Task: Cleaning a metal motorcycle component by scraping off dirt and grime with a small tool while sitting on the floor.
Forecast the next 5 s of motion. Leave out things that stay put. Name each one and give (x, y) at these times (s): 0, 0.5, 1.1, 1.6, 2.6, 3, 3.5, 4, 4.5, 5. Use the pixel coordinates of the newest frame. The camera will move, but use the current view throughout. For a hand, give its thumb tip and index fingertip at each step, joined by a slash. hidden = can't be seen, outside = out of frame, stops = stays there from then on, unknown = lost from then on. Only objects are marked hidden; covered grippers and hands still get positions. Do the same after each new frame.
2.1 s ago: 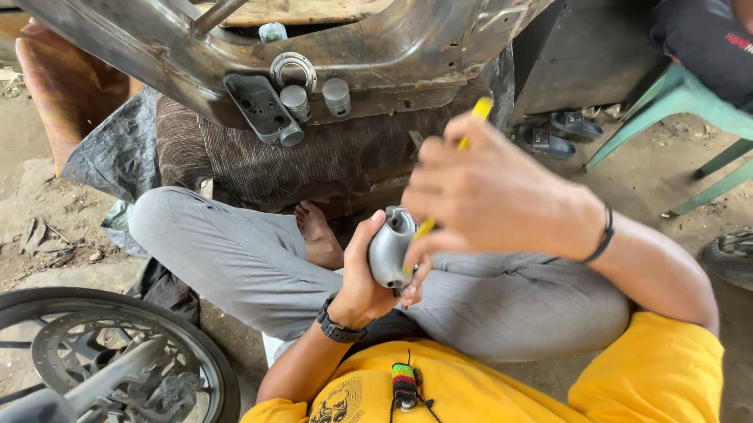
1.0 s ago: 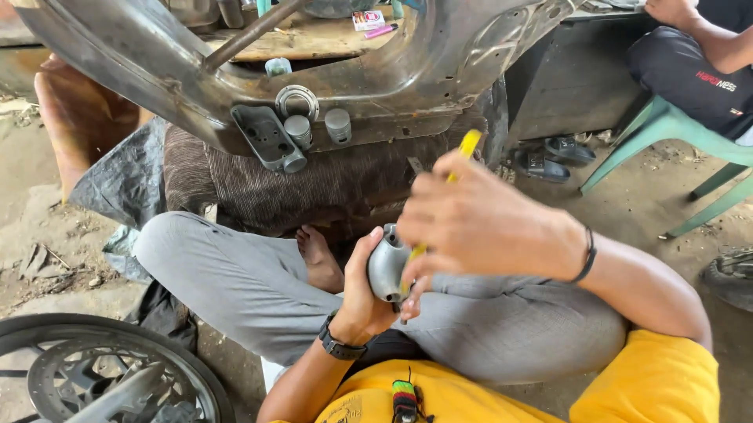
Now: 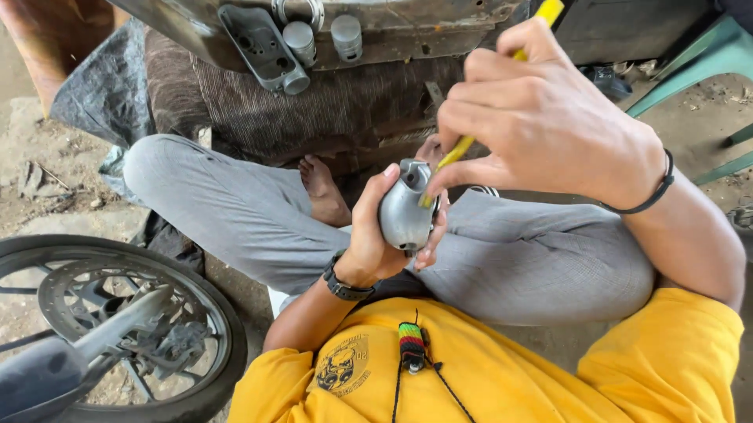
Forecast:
rounded silver metal motorcycle part: (407, 209) (405, 207) (409, 211) (404, 200) (399, 195) (397, 193) (394, 194) (396, 189) stops
yellow utility knife: (492, 100) (473, 140) (499, 117) (488, 117) (470, 154) (485, 152) (480, 171) (480, 182) (479, 189) (486, 165)
left hand: (390, 164)/(436, 199) (391, 166)/(438, 202) (391, 163)/(430, 205) (388, 157)/(431, 178) (379, 162)/(421, 166) (374, 162)/(416, 150) (373, 163)/(402, 163) (367, 160)/(404, 156) (372, 164)/(406, 159) (373, 162)/(405, 159)
right hand: (423, 197)/(446, 157) (414, 215)/(438, 171) (421, 186)/(449, 169) (422, 183)/(450, 171) (411, 204)/(434, 190) (419, 189)/(435, 182) (438, 194)/(426, 196) (447, 188)/(438, 193) (437, 204)/(439, 206) (437, 196)/(443, 186)

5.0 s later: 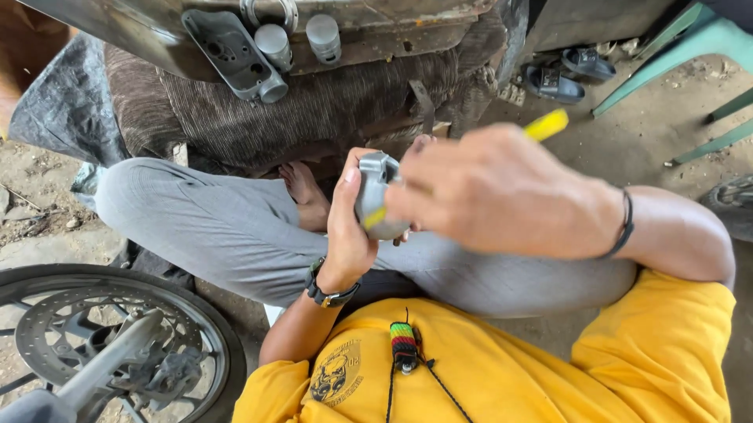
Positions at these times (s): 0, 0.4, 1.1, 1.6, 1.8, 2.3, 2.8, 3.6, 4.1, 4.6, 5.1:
rounded silver metal motorcycle part: (379, 196) (381, 198) (382, 195) (380, 196) (381, 196) (375, 196) (373, 199) (379, 213) (387, 213) (387, 207) (391, 205)
yellow utility knife: (465, 169) (466, 179) (472, 170) (472, 174) (479, 152) (475, 153) (462, 165) (440, 171) (460, 166) (469, 147) (478, 141)
left hand: (352, 170)/(384, 165) (355, 170)/(389, 166) (354, 167)/(387, 161) (354, 166)/(386, 159) (350, 165)/(385, 159) (343, 169)/(380, 157) (338, 166)/(387, 162) (355, 173)/(406, 192) (364, 172)/(422, 184) (361, 168)/(416, 155) (364, 170)/(414, 167)
right hand: (418, 203)/(423, 194) (422, 200)/(426, 197) (420, 204)/(428, 193) (422, 201)/(428, 194) (432, 183)/(429, 183) (413, 198)/(431, 187) (410, 202)/(416, 193) (397, 219)/(415, 214) (411, 220)/(428, 203) (415, 202)/(433, 183) (419, 200)/(443, 177)

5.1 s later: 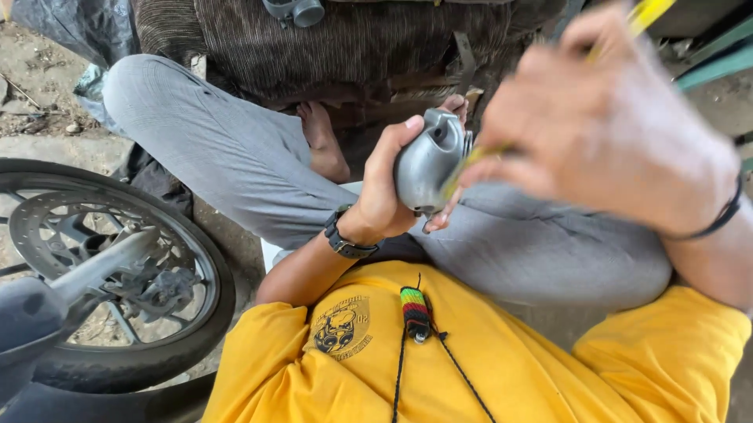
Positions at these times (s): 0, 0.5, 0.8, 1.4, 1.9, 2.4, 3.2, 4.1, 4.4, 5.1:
rounded silver metal motorcycle part: (431, 162) (431, 160) (429, 158) (424, 163) (431, 165) (432, 169) (434, 164) (433, 168) (443, 184) (432, 171)
yellow utility knife: (553, 98) (553, 86) (550, 92) (531, 119) (568, 86) (549, 89) (522, 128) (512, 83) (514, 100) (527, 75)
left hand: (410, 118)/(462, 124) (411, 118)/(464, 122) (411, 116)/(466, 113) (411, 123)/(469, 106) (411, 124)/(467, 122) (412, 128)/(461, 112) (418, 130)/(465, 108) (418, 118)/(466, 160) (429, 128)/(475, 163) (414, 123)/(464, 169)
right hand: (469, 157)/(503, 134) (471, 148)/(512, 123) (460, 161)/(500, 132) (450, 182)/(489, 140) (471, 155)/(512, 132) (462, 177)/(505, 129) (453, 197)/(498, 142) (440, 125)/(486, 116) (441, 128)/(478, 124) (446, 110)/(492, 117)

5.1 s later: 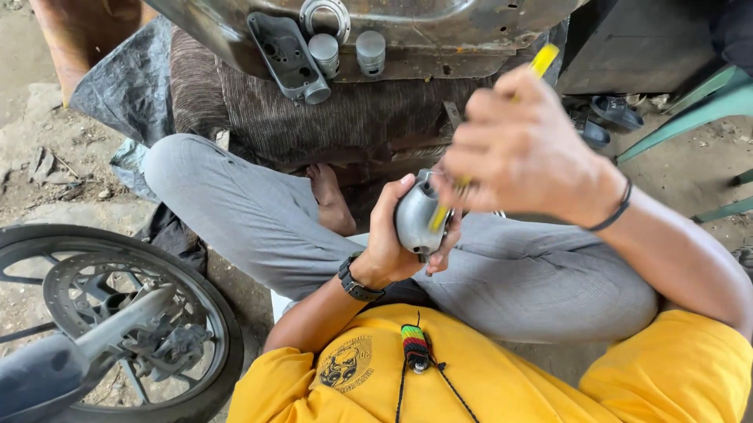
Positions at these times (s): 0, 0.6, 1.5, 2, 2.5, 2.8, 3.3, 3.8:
yellow utility knife: (492, 139) (486, 155) (491, 150) (499, 136) (475, 181) (475, 172) (496, 138) (477, 164)
left hand: (405, 176)/(449, 215) (409, 180)/(450, 215) (410, 184)/(452, 217) (415, 180)/(460, 195) (419, 185)/(452, 163) (416, 183)/(448, 177) (410, 186)/(454, 219) (410, 184)/(442, 226)
right hand: (428, 166)/(467, 171) (427, 171)/(462, 179) (430, 171)/(470, 180) (433, 164)/(471, 173) (424, 197)/(461, 200) (427, 183)/(462, 187) (433, 167)/(470, 175) (415, 192)/(458, 190)

